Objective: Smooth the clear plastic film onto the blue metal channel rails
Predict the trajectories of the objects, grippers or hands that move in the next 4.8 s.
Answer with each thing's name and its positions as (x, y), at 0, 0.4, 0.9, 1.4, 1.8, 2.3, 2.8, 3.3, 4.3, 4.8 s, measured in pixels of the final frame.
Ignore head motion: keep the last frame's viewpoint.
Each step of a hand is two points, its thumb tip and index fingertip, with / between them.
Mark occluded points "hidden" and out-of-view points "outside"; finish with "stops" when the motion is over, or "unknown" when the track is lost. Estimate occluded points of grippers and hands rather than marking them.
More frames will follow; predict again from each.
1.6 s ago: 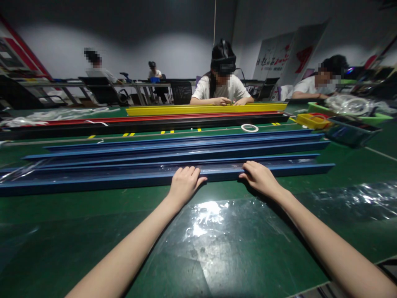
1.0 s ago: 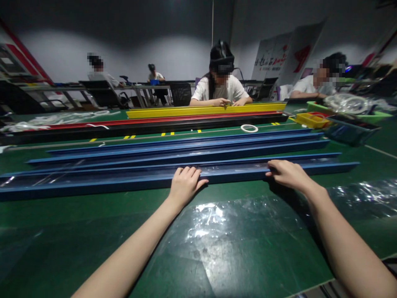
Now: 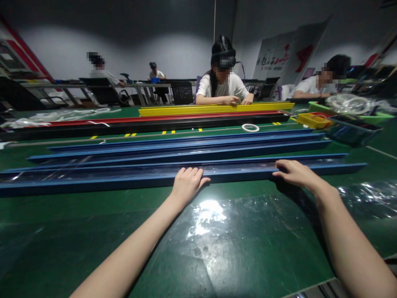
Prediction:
blue metal channel rail: (198, 174) (198, 174) (198, 173) (197, 174) (199, 174) (219, 172) (219, 172) (220, 172) (221, 171) (242, 170)
right hand: (273, 172)/(277, 172) (269, 174)/(273, 170) (237, 177)/(238, 172) (232, 174)/(232, 175) (234, 174)/(233, 175) (260, 170)/(258, 171) (262, 171)/(261, 171) (260, 171)/(260, 171) (234, 173)/(236, 175) (258, 171)/(262, 172)

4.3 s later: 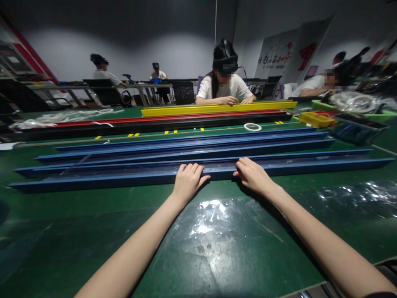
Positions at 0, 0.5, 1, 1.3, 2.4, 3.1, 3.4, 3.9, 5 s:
blue metal channel rail: (223, 171) (244, 169) (244, 169) (244, 169) (243, 169) (243, 169) (243, 170) (264, 167) (264, 167)
right hand: (236, 172)/(239, 174) (260, 170)/(264, 171) (256, 172)/(260, 170) (245, 172)/(245, 169) (245, 170)/(247, 172) (245, 170)/(247, 172) (246, 171)/(247, 172) (266, 168)/(265, 169) (238, 172)/(238, 171)

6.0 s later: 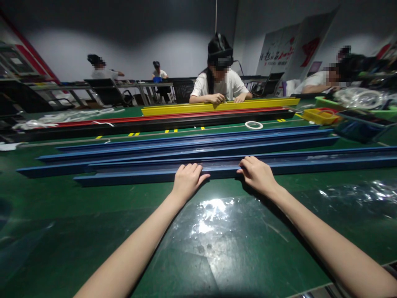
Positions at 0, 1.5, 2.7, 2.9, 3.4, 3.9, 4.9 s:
blue metal channel rail: (265, 165) (281, 165) (286, 166) (286, 166) (287, 166) (299, 164) (306, 164)
right hand: (239, 169)/(242, 170) (229, 170)/(231, 169) (245, 172)/(250, 170) (234, 172)/(237, 170) (233, 170)/(234, 171) (255, 167)/(256, 168) (237, 170)/(239, 171)

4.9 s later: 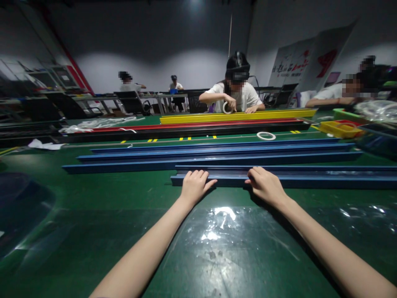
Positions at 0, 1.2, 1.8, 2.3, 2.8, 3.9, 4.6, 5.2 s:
blue metal channel rail: (323, 178) (344, 179) (316, 180) (312, 180) (271, 179) (245, 183) (216, 171) (222, 171)
left hand: (216, 181)/(207, 178) (216, 179)/(205, 180) (224, 181)/(217, 180) (218, 184)/(218, 184) (180, 183)/(178, 181) (212, 184)/(205, 187) (191, 174)/(189, 174) (189, 172)/(190, 175)
right hand: (248, 179)/(250, 180) (286, 178)/(289, 178) (248, 182)/(250, 183) (249, 185)/(246, 178) (259, 181)/(260, 177) (252, 187)/(246, 183) (262, 174)/(257, 172) (257, 173)/(253, 168)

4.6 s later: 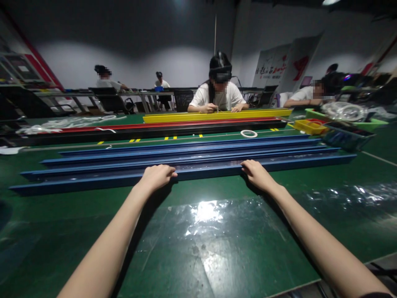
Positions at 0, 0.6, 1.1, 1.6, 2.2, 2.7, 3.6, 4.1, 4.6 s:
blue metal channel rail: (202, 170) (207, 169) (214, 161) (203, 160) stops
blue metal channel rail: (198, 147) (198, 147) (198, 147) (196, 136) (194, 138) (195, 135) (215, 155) (218, 176) (206, 174)
left hand: (176, 174)/(174, 174) (174, 172)/(175, 175) (173, 165)/(172, 168) (177, 143)/(175, 139) (183, 144)/(180, 138) (184, 144)/(178, 134) (202, 171)/(193, 149) (206, 183)/(195, 164) (194, 180)/(185, 165)
right hand: (244, 169)/(240, 168) (239, 169)/(237, 165) (230, 165)/(232, 162) (218, 143)/(220, 141) (206, 143)/(209, 137) (206, 143)/(212, 133) (237, 166)/(242, 146) (237, 179)/(242, 162) (225, 177)/(230, 163)

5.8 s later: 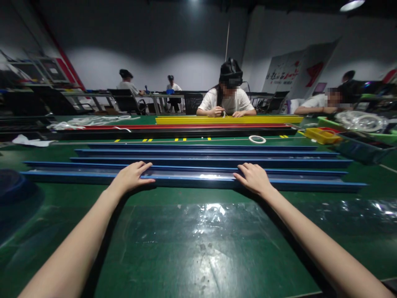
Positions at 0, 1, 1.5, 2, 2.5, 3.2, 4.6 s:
blue metal channel rail: (195, 178) (167, 176) (170, 176) stops
clear plastic film strip: (220, 233) (220, 233) (220, 233) (220, 233) (219, 229) (218, 206) (194, 169)
left hand: (155, 179)/(153, 165) (210, 177)/(210, 170) (210, 183)/(210, 172) (210, 183)/(210, 172) (211, 180)/(212, 172) (191, 190)/(181, 193) (135, 141)/(133, 140)
right hand: (234, 174)/(239, 171) (215, 169)/(221, 171) (237, 168)/(235, 164) (240, 213)/(238, 201) (245, 210)/(244, 209) (247, 185)/(242, 187) (253, 165)/(249, 162)

